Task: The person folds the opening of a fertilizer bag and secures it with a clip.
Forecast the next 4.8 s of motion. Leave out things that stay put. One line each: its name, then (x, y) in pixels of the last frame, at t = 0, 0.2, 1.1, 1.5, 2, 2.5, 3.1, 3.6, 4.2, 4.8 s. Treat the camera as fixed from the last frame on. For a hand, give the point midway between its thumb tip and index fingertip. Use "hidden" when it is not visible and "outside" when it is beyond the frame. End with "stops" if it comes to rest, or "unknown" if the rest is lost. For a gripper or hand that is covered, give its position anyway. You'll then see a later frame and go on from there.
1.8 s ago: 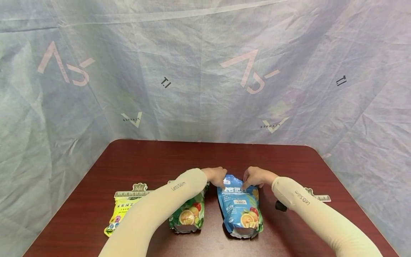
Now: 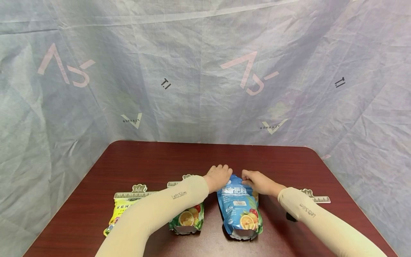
blue fertilizer bag: (240, 207) (240, 207) (240, 208) (241, 207) (241, 208) (242, 208) (242, 206) (242, 201) (240, 194) (240, 190)
left hand: (228, 178) (227, 178) (228, 179) (227, 175) (227, 175) (228, 173) (229, 170) (229, 166) (229, 162) (230, 160)
right hand: (244, 183) (244, 182) (247, 188) (249, 188) (250, 183) (252, 181) (254, 177) (254, 172) (256, 167) (255, 166)

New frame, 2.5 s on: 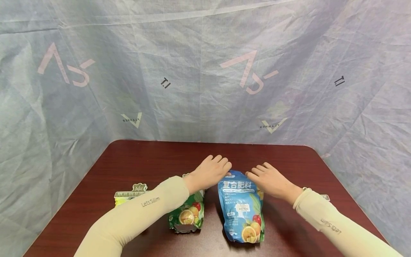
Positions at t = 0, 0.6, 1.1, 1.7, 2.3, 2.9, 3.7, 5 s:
blue fertilizer bag: (241, 206) (242, 204) (241, 200) (240, 193) (239, 188) (238, 185) stops
left hand: (228, 172) (229, 169) (229, 165) (229, 161) (229, 159) (229, 160) (229, 160) (231, 174)
right hand: (252, 179) (254, 175) (254, 171) (256, 166) (255, 165) stops

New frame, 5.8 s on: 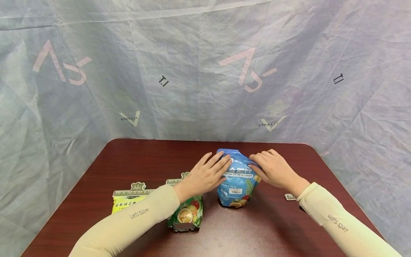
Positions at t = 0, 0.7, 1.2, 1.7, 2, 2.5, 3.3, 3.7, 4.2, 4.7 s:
right hand: (250, 164) (250, 166) (250, 167) (250, 168) (249, 169) (249, 170) (244, 173) stops

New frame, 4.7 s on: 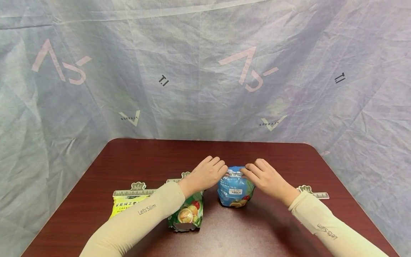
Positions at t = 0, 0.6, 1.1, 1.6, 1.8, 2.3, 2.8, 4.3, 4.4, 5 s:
right hand: (243, 173) (244, 173) (243, 175) (245, 174) (248, 174) (255, 172) (257, 174) (259, 174) stops

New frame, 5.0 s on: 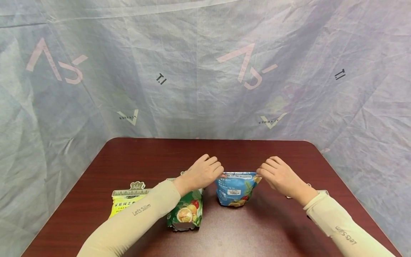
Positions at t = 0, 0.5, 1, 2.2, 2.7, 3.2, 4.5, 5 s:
piano-key patterned clip: (322, 192) (322, 192) (322, 192) (322, 192) (322, 192) (322, 192) (322, 192) (299, 193)
right hand: (259, 174) (259, 174) (258, 175) (264, 174) (278, 174) (291, 180) (297, 190) (297, 189)

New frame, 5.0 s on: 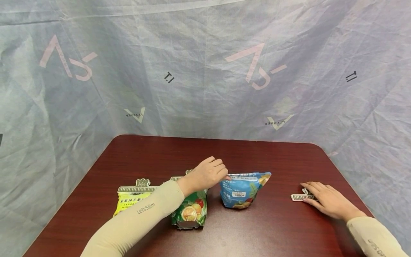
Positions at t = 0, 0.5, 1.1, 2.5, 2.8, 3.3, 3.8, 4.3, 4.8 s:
piano-key patterned clip: (308, 196) (307, 196) (307, 195) (306, 196) (306, 195) (305, 190) (300, 185) (294, 181) (289, 175)
right hand: (303, 192) (304, 193) (305, 194) (307, 193) (308, 193) (307, 190) (302, 184) (297, 179) (293, 174)

